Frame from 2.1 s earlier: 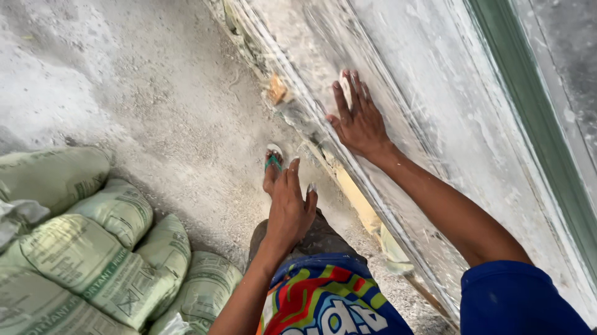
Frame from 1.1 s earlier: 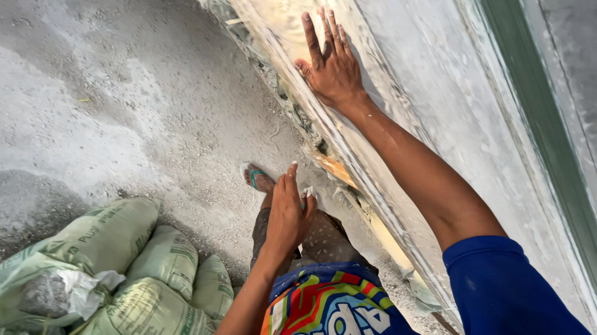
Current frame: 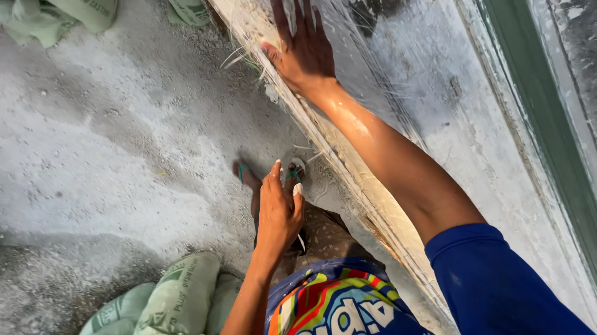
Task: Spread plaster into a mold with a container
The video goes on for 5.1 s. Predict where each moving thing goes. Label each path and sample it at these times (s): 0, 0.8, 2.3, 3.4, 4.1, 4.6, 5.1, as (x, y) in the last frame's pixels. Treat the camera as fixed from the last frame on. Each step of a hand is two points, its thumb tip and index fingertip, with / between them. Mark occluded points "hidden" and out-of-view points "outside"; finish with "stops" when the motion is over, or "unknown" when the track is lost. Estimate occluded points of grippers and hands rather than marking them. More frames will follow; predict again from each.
left hand: (298, 195)/(281, 168) (235, 104)/(231, 54) (393, 332)/(383, 314) outside outside outside outside
right hand: (260, 49)/(276, 2) (289, 92)/(292, 54) (448, 289)/(453, 261) outside outside outside outside

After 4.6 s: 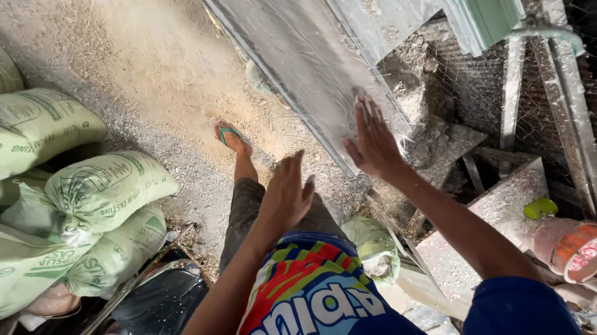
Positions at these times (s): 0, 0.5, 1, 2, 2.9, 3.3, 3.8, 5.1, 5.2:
left hand: (316, 184)/(305, 155) (329, 197)/(321, 166) (345, 192)/(355, 184) (243, 67)/(241, 37) outside outside outside unknown
right hand: (346, 146)/(358, 111) (344, 145)/(343, 118) (385, 112)/(375, 116) (242, 36)/outside outside outside outside unknown

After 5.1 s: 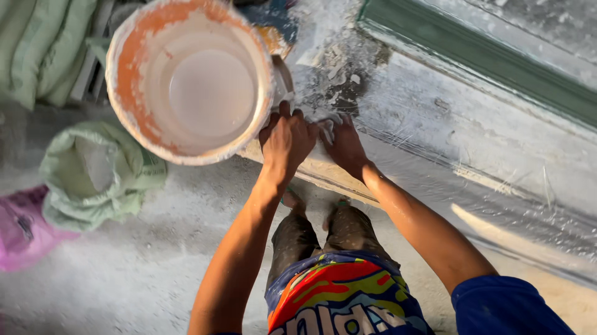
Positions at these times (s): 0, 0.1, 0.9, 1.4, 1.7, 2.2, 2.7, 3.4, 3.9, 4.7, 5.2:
left hand: (317, 133)/(299, 129) (316, 128)/(312, 123) (298, 141)/(293, 136) (299, 130)/(311, 122) (368, 127)/(399, 119) (310, 124)/(325, 121) (327, 140)/(345, 138) (534, 226)/(549, 225) outside outside outside
right hand: (316, 133)/(324, 132) (332, 135)/(337, 133) (366, 144)/(371, 143) (339, 168)/(352, 157) (373, 175)/(394, 168) (379, 171)/(401, 159) (430, 194)/(456, 186) (571, 262)/(590, 254) outside outside outside

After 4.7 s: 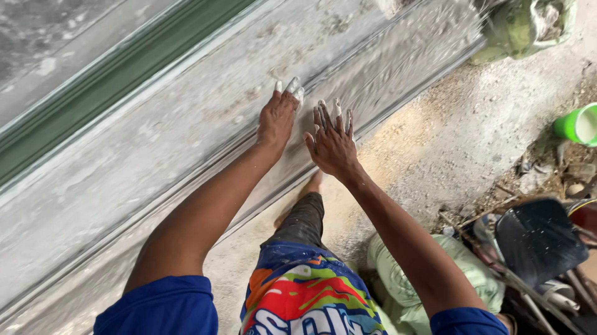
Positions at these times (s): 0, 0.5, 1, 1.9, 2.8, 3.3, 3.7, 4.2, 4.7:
left hand: (294, 119)/(296, 107) (380, 52)/(377, 52) outside outside (499, 28)/(473, 25) (463, 14)/(460, 12) (448, 31)/(449, 30) (458, 42)/(444, 41) (467, 43)/(443, 42)
right hand: (304, 141)/(315, 119) (412, 64)/(407, 68) outside/(440, 4) outside outside outside/(464, 11) (471, 13)/(458, 10) (460, 24)/(439, 21) (459, 23)/(452, 23)

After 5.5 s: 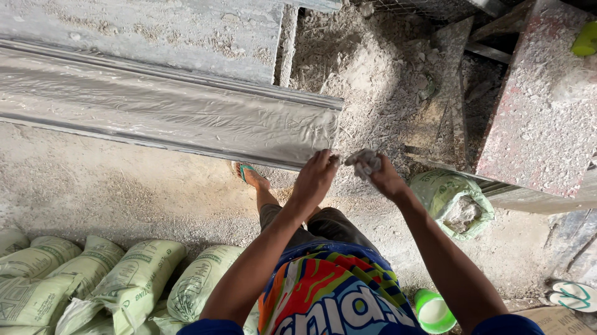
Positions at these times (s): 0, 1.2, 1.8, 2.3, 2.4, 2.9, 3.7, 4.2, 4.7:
left hand: (335, 171)/(337, 167) (321, 193)/(322, 189) (287, 189)/(285, 181) (180, 165)/(179, 158) (159, 160)/(158, 152) (44, 134)/(47, 127) outside outside outside
right hand: (355, 169)/(352, 163) (323, 160)/(317, 141) (287, 166)/(271, 146) (174, 145)/(153, 125) (155, 140)/(132, 119) (36, 114)/(9, 84) outside outside outside

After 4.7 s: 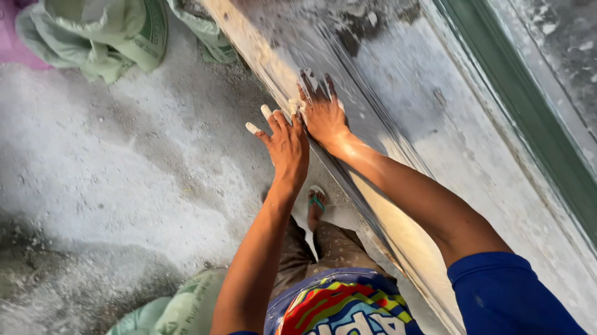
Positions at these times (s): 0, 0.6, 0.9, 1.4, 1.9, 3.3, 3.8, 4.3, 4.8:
left hand: (293, 134)/(295, 121) (266, 43)/(275, 39) (278, 63)/(284, 54) (297, 96)/(305, 81) (385, 146)/(397, 135) (400, 187)/(401, 174) (396, 195)/(398, 183) (393, 198)/(393, 185) (472, 230)/(475, 223)
right hand: (296, 113)/(295, 85) (319, 24)/(316, 36) (353, 33)/(338, 48) (361, 128)/(365, 130) (423, 162)/(418, 168) unknown

